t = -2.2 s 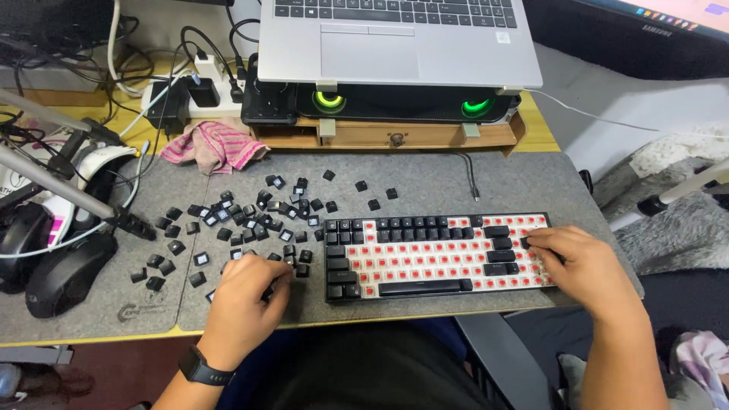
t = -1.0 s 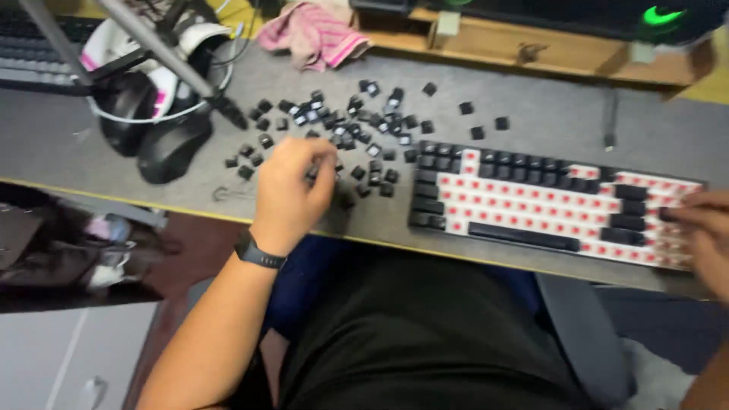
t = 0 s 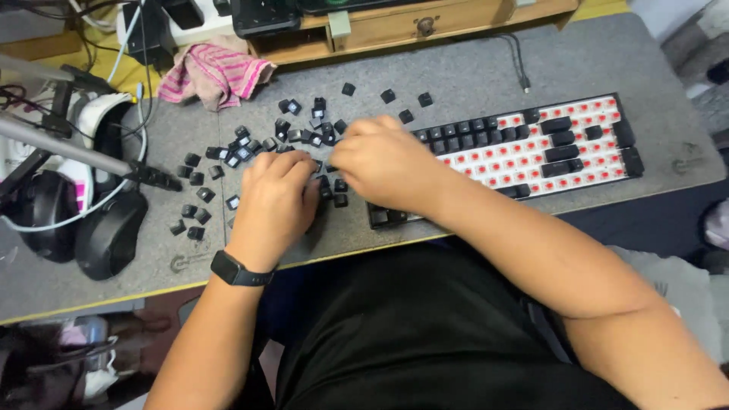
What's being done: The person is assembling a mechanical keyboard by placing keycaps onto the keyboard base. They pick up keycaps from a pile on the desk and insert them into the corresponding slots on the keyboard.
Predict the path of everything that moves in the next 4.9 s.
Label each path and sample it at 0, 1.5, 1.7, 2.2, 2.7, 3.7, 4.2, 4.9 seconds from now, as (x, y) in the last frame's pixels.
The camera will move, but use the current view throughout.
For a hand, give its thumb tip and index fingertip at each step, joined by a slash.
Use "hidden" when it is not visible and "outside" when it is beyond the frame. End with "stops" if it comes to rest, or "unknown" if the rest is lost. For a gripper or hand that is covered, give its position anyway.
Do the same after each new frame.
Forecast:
left hand: (313, 186)/(313, 174) (284, 197)/(292, 192) (282, 194)/(289, 189) (283, 192)/(288, 188) (291, 195)/(296, 193) (293, 194)/(295, 195) (260, 185)/(267, 179) (244, 216)/(245, 199)
right hand: (340, 173)/(335, 169) (604, 149)/(599, 133) (610, 148)/(607, 133) (584, 157)/(586, 156) (584, 169)/(577, 159) (632, 163)/(593, 148) (608, 160)/(590, 149) (331, 164)/(323, 163)

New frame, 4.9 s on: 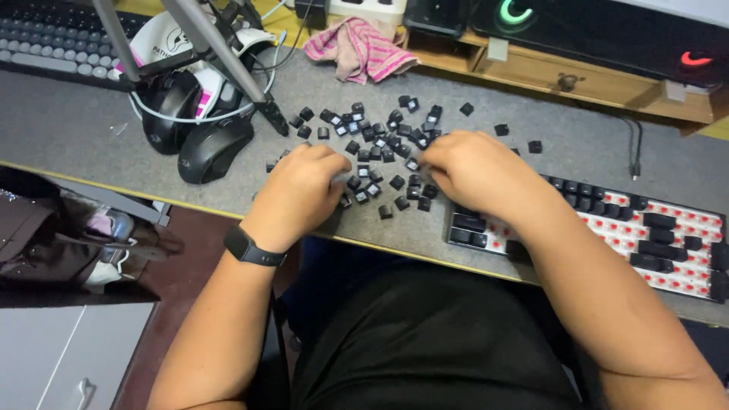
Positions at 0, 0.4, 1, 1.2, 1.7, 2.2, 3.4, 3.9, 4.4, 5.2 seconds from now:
black keycap: hidden hidden hidden hidden hidden hidden (413, 191) (414, 190) (395, 152) (518, 174)
left hand: (337, 185)/(344, 171) (334, 172)/(334, 155) (334, 165)/(344, 162) (333, 165)/(341, 158) (354, 175)/(360, 170) (348, 159)/(356, 164) (280, 148)/(299, 141) (270, 165)/(283, 150) (303, 156)/(301, 144) (396, 198)/(400, 191)
right hand: (436, 172)/(427, 168) (395, 160)/(389, 149) (393, 179)/(394, 177) (401, 157)/(394, 157) (392, 170)/(379, 169) (413, 157)/(400, 160) (427, 191)/(415, 183) (421, 182)/(414, 181) (397, 164)/(399, 159) (511, 182)/(514, 172)

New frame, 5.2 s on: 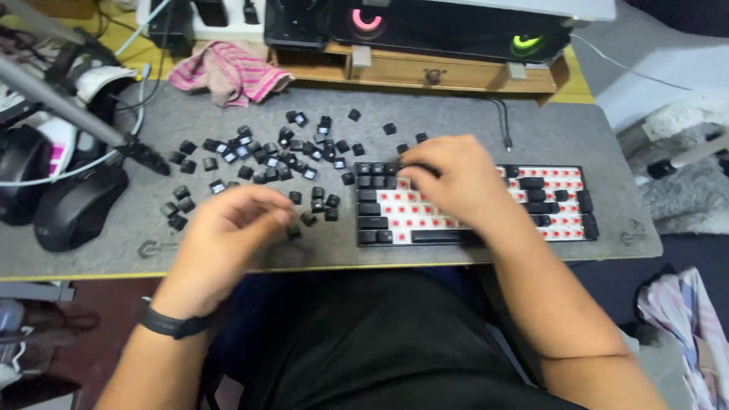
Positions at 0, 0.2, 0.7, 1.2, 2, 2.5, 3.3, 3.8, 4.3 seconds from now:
left hand: (288, 216)/(290, 208) (212, 186)/(211, 178) (155, 177)/(158, 170) (148, 184)/(154, 180) (168, 188)/(169, 180) (191, 188)/(196, 181) (281, 138)/(286, 133) (261, 145)/(265, 151) (266, 142)/(263, 145)
right hand: (397, 176)/(398, 166) (404, 169)/(405, 166) (407, 176)/(404, 172) (408, 171)/(404, 172) (394, 182)/(400, 172) (395, 181)/(402, 169) (307, 145)/(307, 136) (294, 128)/(315, 140) (301, 146)/(296, 139)

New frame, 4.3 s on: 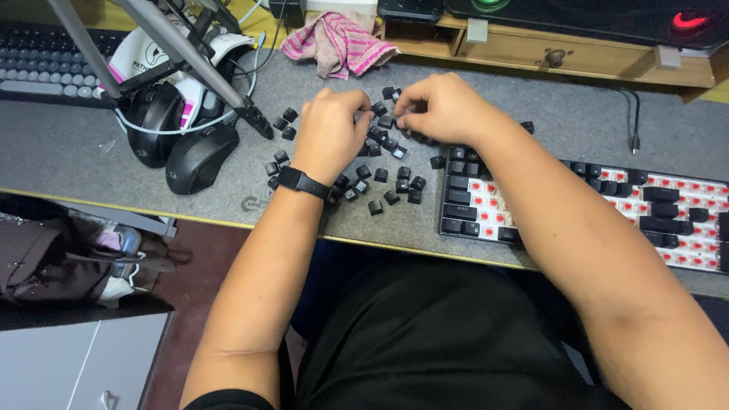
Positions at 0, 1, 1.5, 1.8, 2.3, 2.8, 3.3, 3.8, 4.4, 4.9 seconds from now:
black keycap: (402, 121) (661, 152) (631, 181) (630, 181) (634, 185) (649, 179) stops
left hand: (366, 116)/(363, 118) (363, 121)/(367, 114) (365, 124)/(369, 118) (367, 126)/(372, 120) (380, 127)/(383, 124) (342, 136)/(345, 137) (347, 138)/(355, 135) (347, 131)/(354, 128) (422, 188)/(416, 153) (418, 137)/(423, 127)
right hand: (399, 124)/(395, 116) (663, 159)/(653, 151) (635, 186)/(620, 172) (638, 184)/(625, 174) (635, 181)/(624, 180) (723, 208)/(716, 210) (587, 350)/(610, 323) (584, 348)/(606, 319) (506, 189)/(496, 158) (486, 119)/(482, 120)

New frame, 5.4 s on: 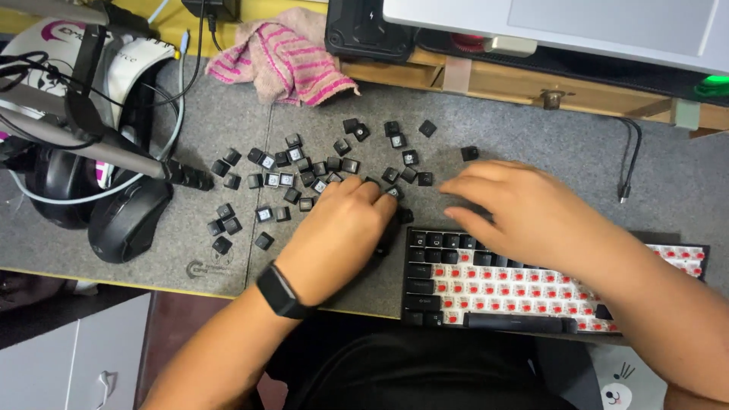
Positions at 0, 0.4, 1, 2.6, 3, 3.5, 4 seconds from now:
left hand: (374, 214)/(380, 213) (366, 228)/(344, 225) (248, 196)/(256, 182) (260, 193)/(257, 184) (266, 193)/(264, 187) stops
right hand: (452, 212)/(444, 192) (482, 307)/(468, 275) (482, 274)/(474, 258) (400, 223)/(385, 205) (402, 218)/(389, 202) (401, 207)/(401, 204) (396, 208)/(372, 182)

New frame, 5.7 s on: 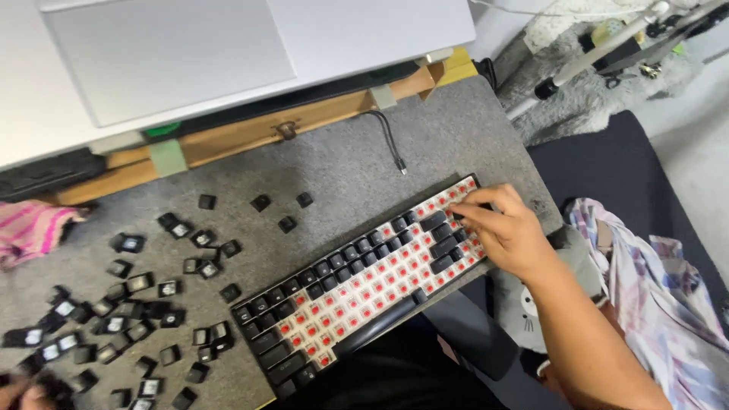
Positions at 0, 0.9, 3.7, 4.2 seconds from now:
left hand: (45, 387)/(48, 380) (31, 387)/(28, 379) unknown
right hand: (464, 218)/(452, 209) (458, 216)/(449, 209) (455, 221)/(449, 220) (449, 224)/(442, 224)

